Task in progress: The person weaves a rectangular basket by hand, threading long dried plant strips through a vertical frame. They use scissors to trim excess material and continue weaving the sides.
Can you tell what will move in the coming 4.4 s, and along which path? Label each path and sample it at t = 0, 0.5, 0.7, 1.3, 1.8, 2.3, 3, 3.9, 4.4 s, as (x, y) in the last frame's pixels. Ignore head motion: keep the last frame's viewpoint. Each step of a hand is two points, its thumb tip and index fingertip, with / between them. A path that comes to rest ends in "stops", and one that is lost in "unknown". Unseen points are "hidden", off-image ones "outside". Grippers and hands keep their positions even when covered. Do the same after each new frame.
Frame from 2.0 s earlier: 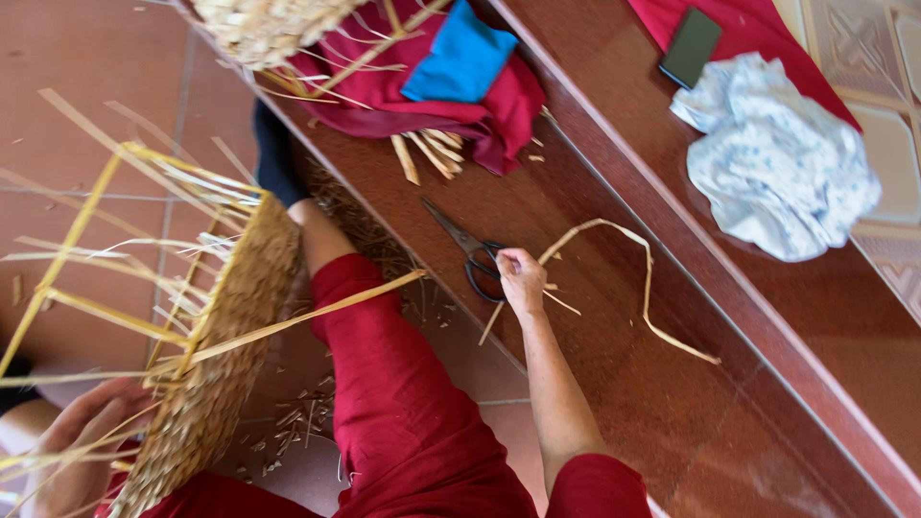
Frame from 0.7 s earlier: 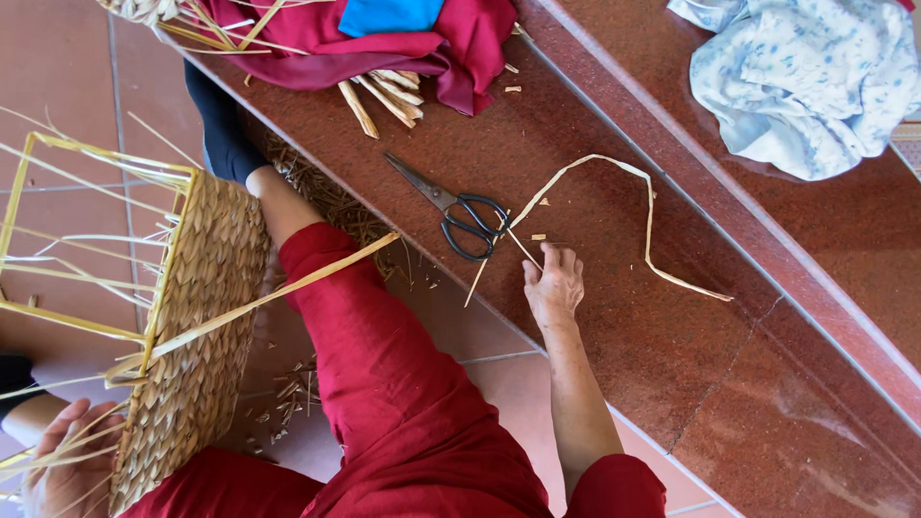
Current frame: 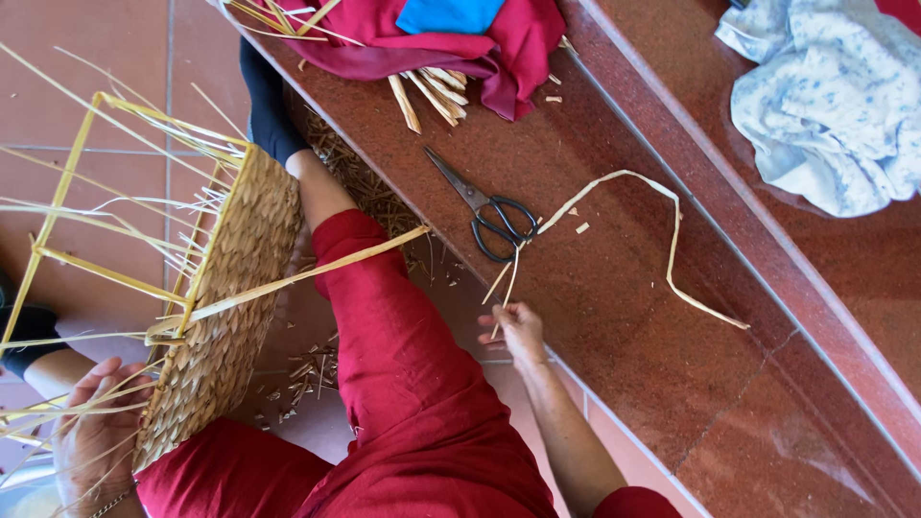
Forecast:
partly woven basket with yellow frame: (187, 288) (173, 283) (170, 285) (101, 307) (99, 299) (125, 271) (124, 263) (141, 262) (142, 262)
long flat dried plant strip: (309, 273) (309, 273) (309, 273) (309, 273) (309, 273) (300, 256) (313, 252) (331, 287) (313, 272)
thin straight dried strip: (508, 292) (512, 275) (445, 254) (203, 385) (44, 360) (96, 297) (87, 300) (123, 291) hidden
short thin curved dried strip: (497, 283) (521, 285) (456, 283) (322, 364) (477, 196) (457, 166) stops
left hand: (110, 379)/(113, 370) (73, 405)/(73, 398) (49, 415)/(47, 410) (219, 420)/(207, 399) (130, 356)/(124, 343) (165, 313)/(158, 307) (170, 309)/(162, 304) (184, 294)/(179, 297) (181, 295)/(175, 293)
right hand: (499, 302)/(495, 303) (485, 305)/(478, 302) (438, 321)/(431, 310) (287, 402)/(288, 392) (447, 247)/(451, 238) (377, 235)/(375, 227) (247, 280)/(249, 271) (303, 303)/(310, 301) (281, 291)/(285, 282)

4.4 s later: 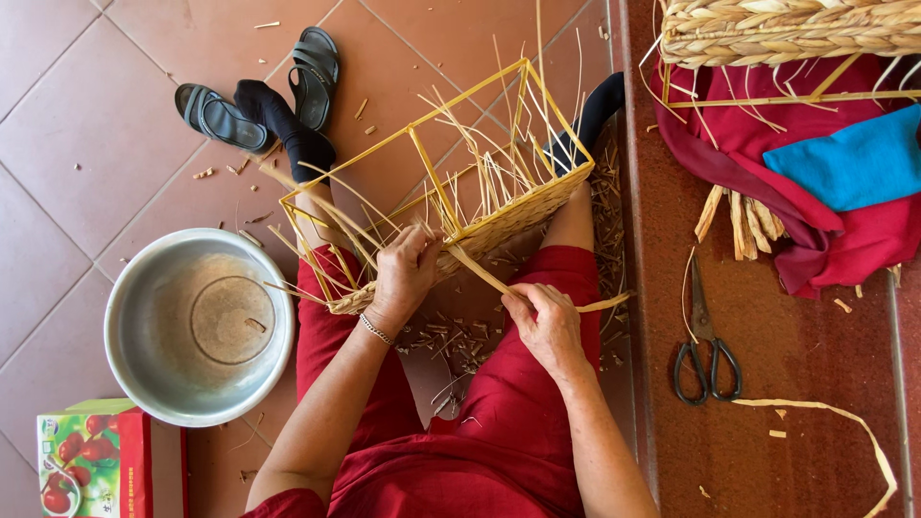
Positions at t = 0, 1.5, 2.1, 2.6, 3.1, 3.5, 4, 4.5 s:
partly woven basket with yellow frame: (443, 201) (434, 209) (407, 204) (429, 197) (419, 196) (418, 197) (423, 200) (426, 200)
long flat dried plant strip: (535, 302) (522, 368) (594, 372) (471, 341) (448, 311) (424, 267) (434, 278) (439, 277)
left hand: (437, 240)/(437, 236) (440, 250)/(433, 240) (328, 228)/(323, 200) (312, 190)/(311, 178) (398, 218)/(399, 205) (404, 206)/(414, 205) (418, 233)/(427, 226) (428, 238)/(431, 234)
right hand: (505, 298)/(512, 293) (537, 397)/(534, 378) (607, 378)/(575, 370) (458, 241)/(472, 276) (422, 197)/(421, 232) (426, 251)/(430, 243) (438, 250)/(446, 253) (435, 249)/(445, 246)

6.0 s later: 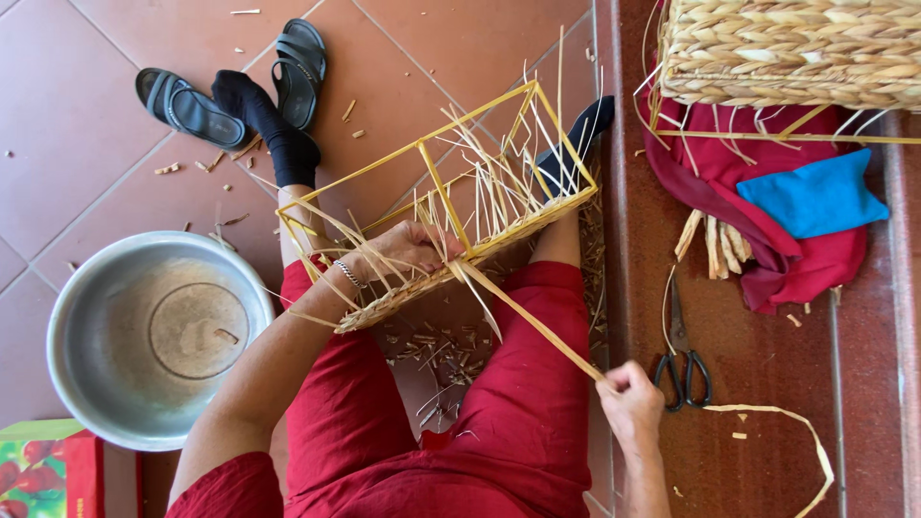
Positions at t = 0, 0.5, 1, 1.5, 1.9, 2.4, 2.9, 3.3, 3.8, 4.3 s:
partly woven basket with yellow frame: (443, 219) (445, 222) (456, 223) (456, 223) (457, 229) (454, 223) (453, 222) (458, 224) (460, 229) (465, 229)
long flat dried plant strip: (535, 325) (556, 334) (552, 335) (538, 350) (564, 354) (556, 360) (553, 361) (565, 366) (545, 355) (608, 368)
left hand: (445, 263)/(461, 256) (422, 266)/(445, 256) (382, 314)/(380, 310) (349, 339)/(346, 336) (461, 314)/(464, 300) (461, 279)/(460, 269) (469, 277)/(464, 271) (472, 280)/(471, 271) (463, 296)/(468, 277) (440, 286)/(446, 266)
right hand: (604, 379)/(610, 383) (631, 397)/(640, 389) (492, 282)/(495, 280) (453, 296)/(452, 307) (477, 297)/(484, 302) (481, 311)/(483, 314) (480, 315)/(485, 320) (493, 323)/(503, 330) (533, 351)/(534, 349) (638, 406)/(635, 377)

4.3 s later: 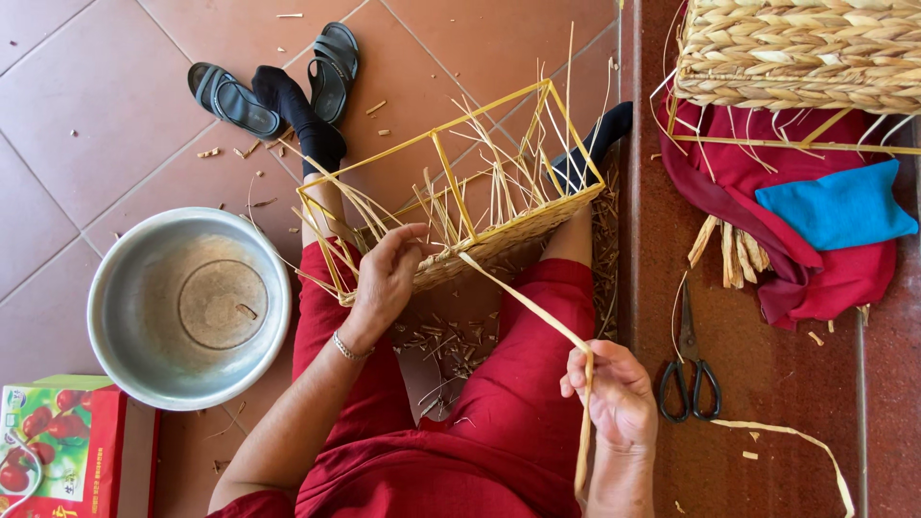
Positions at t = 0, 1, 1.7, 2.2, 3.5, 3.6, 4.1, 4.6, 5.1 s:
long flat dried plant strip: (573, 338) (493, 321) (471, 258) (461, 264) (556, 300) (561, 306) (556, 297) (556, 265) (560, 268)
left hand: (417, 249)/(424, 230) (460, 225)/(472, 205) (461, 232)/(452, 218) (456, 232)/(453, 225) (454, 229)/(458, 229) (454, 232)/(459, 232) (464, 224)/(454, 229) (467, 219)/(457, 225) (462, 224)/(451, 230)
right hand: (601, 379)/(598, 347) (514, 241)/(506, 262) (467, 249)/(476, 246) (465, 247)/(473, 244) (643, 346)/(648, 353) (646, 351)/(656, 354) (511, 269)/(519, 270) (524, 249)/(535, 258) (590, 292)/(581, 265)

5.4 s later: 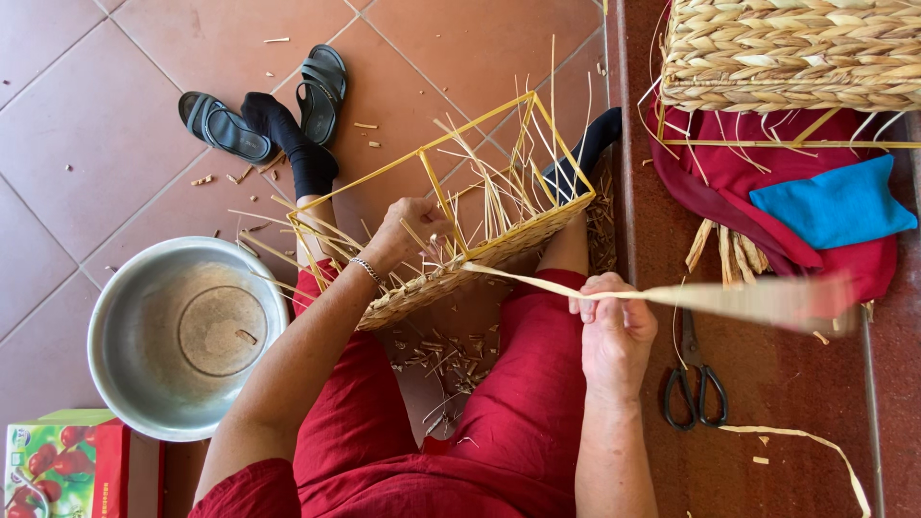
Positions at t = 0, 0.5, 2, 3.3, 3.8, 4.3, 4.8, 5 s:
long flat dried plant strip: (612, 295) (481, 323) (508, 249) (474, 249) (558, 334) (541, 318) (544, 328) (565, 351)
left hand: (448, 226)/(443, 228) (465, 256)/(481, 218) (468, 247)/(469, 219) (464, 226)/(472, 225) (457, 253)/(471, 240) (463, 268)/(468, 259) (466, 249)/(472, 248) (463, 220)/(470, 217)
right hand: (604, 304)/(588, 300) (506, 271)/(517, 296) (473, 254)/(482, 253) (494, 283)/(498, 288) (627, 411)/(634, 416) (531, 315)/(535, 302) (556, 349)/(555, 342) (583, 375)/(580, 362)

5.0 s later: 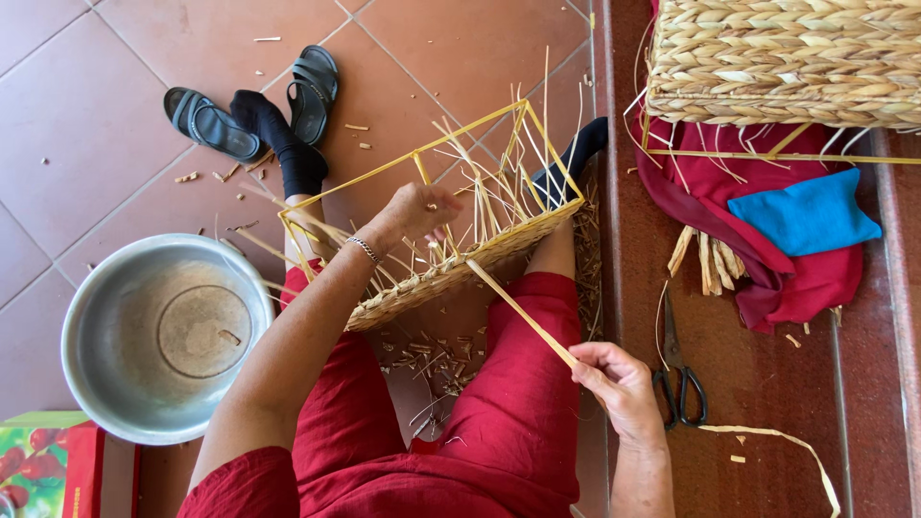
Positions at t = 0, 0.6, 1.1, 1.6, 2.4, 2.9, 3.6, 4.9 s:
long flat dried plant strip: (554, 345) (536, 376) (577, 337) (494, 299) (468, 270) (460, 280) (492, 268) (538, 302)
left hand: (457, 219)/(463, 217) (459, 270)/(464, 258) (459, 225)/(464, 210) (471, 229)/(473, 216) (465, 244)/(463, 243) (460, 250)/(468, 244) (459, 246)/(468, 239) (471, 230)/(470, 222)
right hand: (571, 369)/(568, 357) (549, 401)/(547, 393) (599, 329)/(579, 331) (511, 245)/(492, 258) (470, 251)/(484, 251) (470, 263)/(479, 254) (519, 284)/(525, 290) (548, 318)/(547, 313)

